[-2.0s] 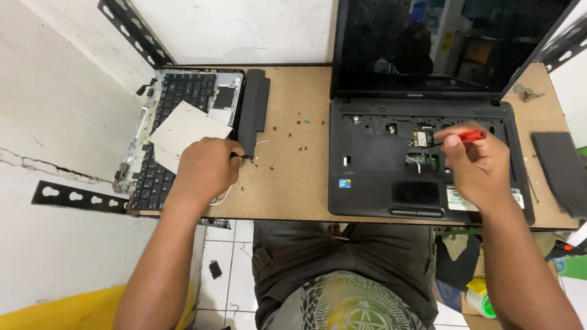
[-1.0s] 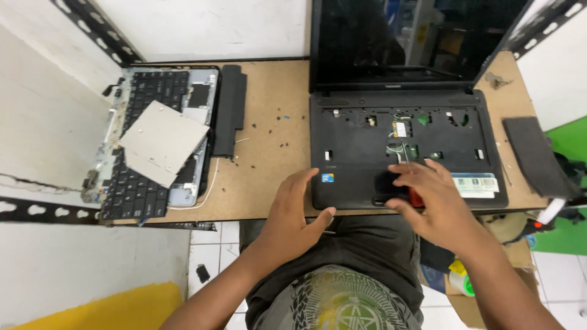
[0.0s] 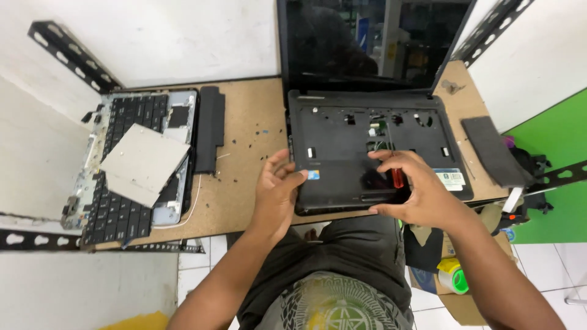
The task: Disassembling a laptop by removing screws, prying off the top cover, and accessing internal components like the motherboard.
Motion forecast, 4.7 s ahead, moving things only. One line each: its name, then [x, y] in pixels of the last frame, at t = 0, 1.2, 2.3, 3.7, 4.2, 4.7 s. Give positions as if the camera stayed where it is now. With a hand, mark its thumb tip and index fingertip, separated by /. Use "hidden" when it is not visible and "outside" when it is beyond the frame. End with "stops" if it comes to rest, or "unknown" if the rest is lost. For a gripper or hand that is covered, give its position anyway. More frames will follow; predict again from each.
red-handled screwdriver: [397, 174] [399, 163] [403, 150] [439, 142] [442, 149] [451, 161]
black laptop top cover: [374, 152] [378, 155] [375, 155] [189, 139] [244, 139] [314, 135]
left hand: [308, 174]/[287, 155] [307, 180]/[304, 160] [313, 184]/[310, 161] [102, 192]/[98, 161] [162, 184]/[154, 151] [228, 177]/[220, 151]
right hand: [369, 211]/[378, 172] [375, 179]/[382, 154] [379, 154]/[387, 143] [419, 136]/[414, 134] [422, 143]/[417, 140] [435, 155]/[426, 150]

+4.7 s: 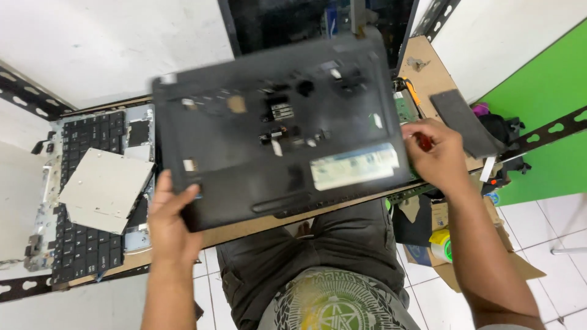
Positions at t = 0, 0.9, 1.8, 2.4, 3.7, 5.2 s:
red-handled screwdriver: [422, 140] [366, 127] [368, 128] [361, 122] hidden [258, 151]
black laptop top cover: [280, 133] [208, 123] [222, 127] [208, 125] [306, 159] [137, 143]
left hand: [195, 190]/[183, 163] [138, 203]/[123, 170] [155, 201]/[141, 173] [147, 201]/[131, 173] [209, 201]/[213, 171] [45, 206]/[38, 187]
right hand: [405, 136]/[397, 133] [357, 139]/[356, 137] [361, 141]/[354, 139] [345, 143]/[347, 134] [403, 109]/[394, 109] [278, 161]/[251, 161]

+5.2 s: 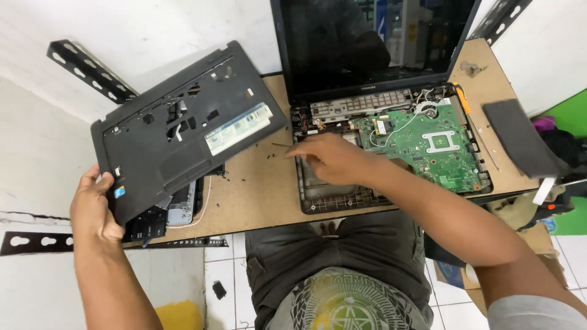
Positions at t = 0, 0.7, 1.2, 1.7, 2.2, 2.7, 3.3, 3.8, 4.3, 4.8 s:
red-handled screwdriver: [293, 147] [313, 137] [301, 163] [368, 157] [377, 158] [382, 156] [397, 154] [400, 148] [395, 145] [396, 152]
black laptop top cover: [186, 130] [192, 137] [196, 139] [191, 140] stops
tiny black screw: hidden hidden hidden [338, 171] [338, 171] [338, 171] [353, 167] [354, 172] stops
left hand: [108, 177]/[104, 160] [113, 172]/[104, 161] [114, 170]/[112, 160] [111, 180]/[95, 172] [165, 164]/[157, 147] [297, 160]/[304, 156] [352, 166]/[355, 168] [350, 176]/[355, 174] stops
right hand: [312, 158]/[286, 156] [313, 142]/[305, 136] [305, 166]/[289, 165] [361, 162]/[345, 153] [364, 165]/[362, 166] [369, 162]/[362, 161] [380, 157]/[376, 156] [384, 152]/[378, 156] [382, 147]/[375, 152] [380, 157]/[375, 161]

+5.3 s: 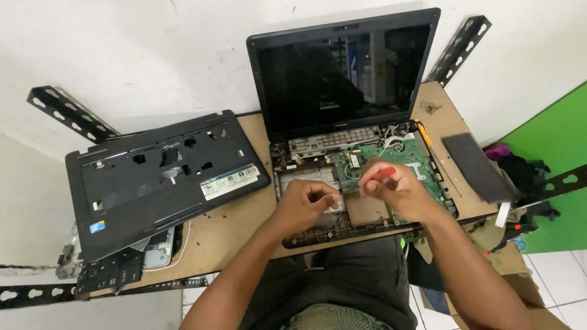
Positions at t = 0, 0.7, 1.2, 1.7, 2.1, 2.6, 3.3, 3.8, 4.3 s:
red-handled screwdriver: [380, 176] [385, 136] [375, 135] [363, 138] [360, 140] [364, 139] [381, 132] stops
left hand: [336, 193]/[343, 197] [330, 158]/[334, 155] [353, 177]/[345, 165] [349, 183]/[344, 166] [349, 184]/[345, 166] [348, 180]/[345, 166] [342, 161]/[342, 154] [344, 159]/[344, 160] [342, 161]/[343, 164]
right hand: [362, 185]/[358, 184] [370, 140]/[369, 137] [362, 138]/[362, 135] [352, 143]/[350, 137] [350, 144]/[347, 139] [352, 141]/[350, 140] [368, 132]/[369, 132] [363, 136]/[366, 135] [365, 136]/[366, 137]

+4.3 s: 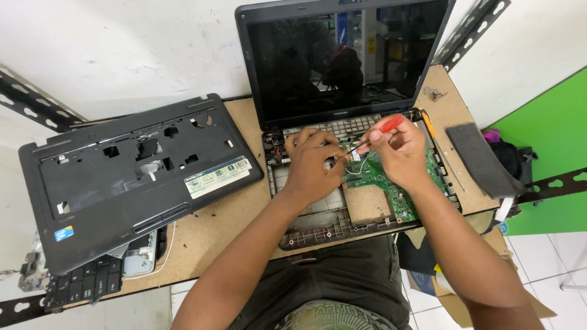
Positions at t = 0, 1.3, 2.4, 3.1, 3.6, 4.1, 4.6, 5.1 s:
red-handled screwdriver: [388, 126] [390, 130] [371, 130] [367, 130] stops
left hand: [343, 155]/[344, 159] [348, 156]/[345, 159] [356, 176]/[350, 161] [355, 179]/[348, 162] [356, 176]/[349, 162] [356, 179]/[352, 161] [352, 176]/[351, 162] [354, 142]/[357, 124]
right hand: [371, 129]/[371, 129] [372, 136]/[370, 136] [355, 136]/[357, 131] [352, 136]/[354, 133] [349, 140]/[357, 137] [349, 140]/[362, 137] [349, 138]/[359, 137] [351, 139]/[365, 140]

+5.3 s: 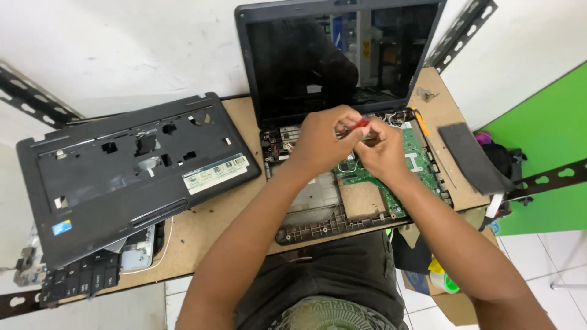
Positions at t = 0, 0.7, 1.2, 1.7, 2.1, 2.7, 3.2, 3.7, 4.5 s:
left hand: [367, 132]/[363, 121] [363, 127]/[356, 119] [369, 124]/[363, 120] [366, 125]/[364, 116] [362, 122]/[361, 113] [367, 117]/[357, 120] [371, 120]/[362, 112] [356, 112]/[362, 106] [364, 118]/[361, 106]
right hand: [354, 128]/[357, 137] [347, 139]/[351, 143] [352, 144]/[354, 149] [352, 143]/[355, 146] [350, 142]/[351, 146] [351, 149]/[353, 149] [351, 146]/[356, 149] [344, 143]/[352, 146] [349, 142]/[358, 151]

